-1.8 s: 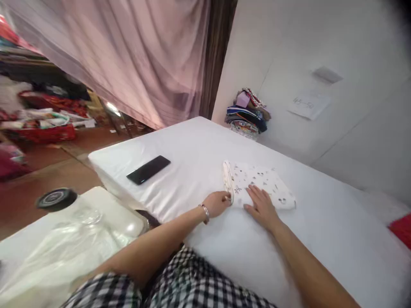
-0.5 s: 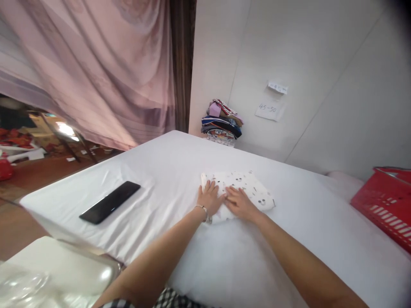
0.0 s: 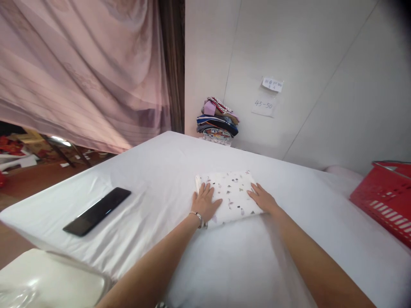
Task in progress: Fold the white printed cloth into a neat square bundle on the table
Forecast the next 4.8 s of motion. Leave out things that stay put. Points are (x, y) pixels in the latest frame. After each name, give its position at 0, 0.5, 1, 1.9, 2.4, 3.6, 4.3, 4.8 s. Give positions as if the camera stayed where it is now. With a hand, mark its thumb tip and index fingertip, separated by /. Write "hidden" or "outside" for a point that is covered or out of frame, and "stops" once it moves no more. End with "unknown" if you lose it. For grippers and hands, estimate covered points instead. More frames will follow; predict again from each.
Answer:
white printed cloth: (230, 197) (232, 198) (230, 201) (229, 204) (230, 207) stops
left hand: (220, 200)/(215, 190) (209, 194)/(198, 182) (203, 194)/(194, 181) (216, 215)/(212, 198) (203, 207)/(198, 199) (196, 212)/(191, 219) (204, 197)/(198, 197) (204, 195)/(197, 196)
right hand: (248, 192)/(251, 185) (260, 193)/(262, 191) (262, 202)/(256, 204) (241, 226)/(241, 206) (249, 231)/(248, 213) (267, 232)/(269, 219) (266, 231)/(267, 219) (266, 229)/(266, 218)

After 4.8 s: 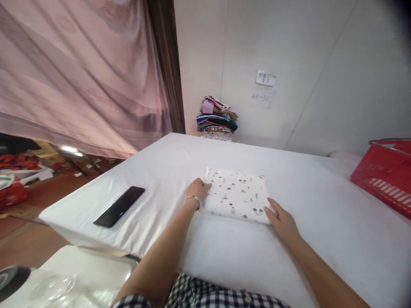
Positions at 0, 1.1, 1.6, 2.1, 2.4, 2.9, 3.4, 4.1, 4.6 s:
left hand: (210, 185)/(204, 187) (223, 191)/(216, 181) (224, 191)/(216, 181) (226, 180)/(219, 171) (227, 180)/(219, 171) (221, 176)/(216, 169) (214, 180)/(208, 184) (210, 179)/(209, 182) (208, 181)/(201, 174)
right hand: (268, 209)/(268, 200) (251, 190)/(255, 176) (247, 187)/(253, 179) unknown

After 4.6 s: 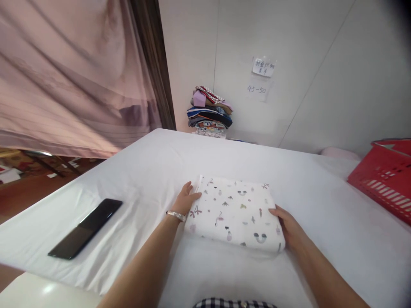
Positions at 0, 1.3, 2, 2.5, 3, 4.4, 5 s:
left hand: (200, 192)/(192, 182) (202, 192)/(194, 184) (198, 195)/(194, 187) (199, 198)/(195, 201) (199, 198)/(197, 201) (194, 205)/(191, 209) (187, 207)/(183, 213)
right hand: (270, 211)/(263, 202) (268, 209)/(272, 197) (266, 211)/(270, 198) stops

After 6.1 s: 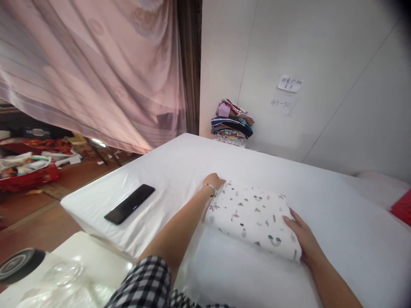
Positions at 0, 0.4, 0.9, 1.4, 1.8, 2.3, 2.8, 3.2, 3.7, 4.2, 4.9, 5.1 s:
white printed cloth: (252, 216) (252, 216) (252, 216) (252, 213) (253, 213) (256, 216) (277, 221) (281, 219) (268, 218) (267, 220) (258, 194) (258, 195)
left hand: (225, 182)/(220, 182) (224, 178)/(221, 180) (224, 175)/(220, 178) (225, 186)/(217, 190) (229, 192)/(225, 195) (230, 196)/(228, 195) (271, 204)/(263, 190) (277, 205)/(271, 187) (238, 205)/(237, 196) (243, 192)/(245, 196) (229, 196)/(235, 191) (222, 197)/(230, 195)
right hand: (285, 217)/(286, 207) (285, 217)/(286, 207) (285, 216)/(286, 207) (288, 216)/(291, 207) (288, 219)/(293, 208) (294, 218)/(297, 203) (292, 209)/(286, 184) (292, 205)/(288, 178) (305, 213)/(308, 200) (296, 205)/(294, 199) (298, 217)/(292, 210) (304, 223)/(292, 215)

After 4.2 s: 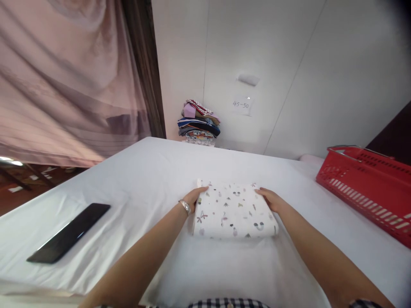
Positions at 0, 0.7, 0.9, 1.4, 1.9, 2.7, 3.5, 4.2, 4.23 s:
white printed cloth: (233, 210) (224, 189) (224, 190) (220, 190) (216, 191) (212, 190) (210, 191) (214, 189) (214, 189)
left hand: (210, 189)/(212, 193) (197, 196)/(203, 191) (190, 199)/(198, 195) (189, 205)/(191, 200) (188, 206)/(189, 204) (194, 209)/(191, 203) (191, 209)/(190, 204) (193, 207)/(194, 207) (193, 207)/(194, 207)
right hand: (255, 191)/(254, 186) (257, 201)/(252, 196) (261, 205)/(253, 201) (226, 213)/(219, 200) (207, 200)/(202, 190) (202, 205)/(196, 197) (190, 182)/(193, 185) (192, 179)/(193, 172) (192, 179)/(193, 172)

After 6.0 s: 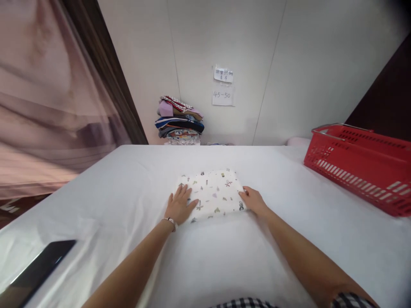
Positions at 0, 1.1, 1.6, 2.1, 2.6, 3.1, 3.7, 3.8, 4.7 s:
left hand: (196, 200)/(192, 190) (194, 198)/(191, 190) (178, 174)/(177, 178) unknown
right hand: (241, 192)/(239, 190) (231, 172)/(234, 169) (231, 172)/(234, 170) stops

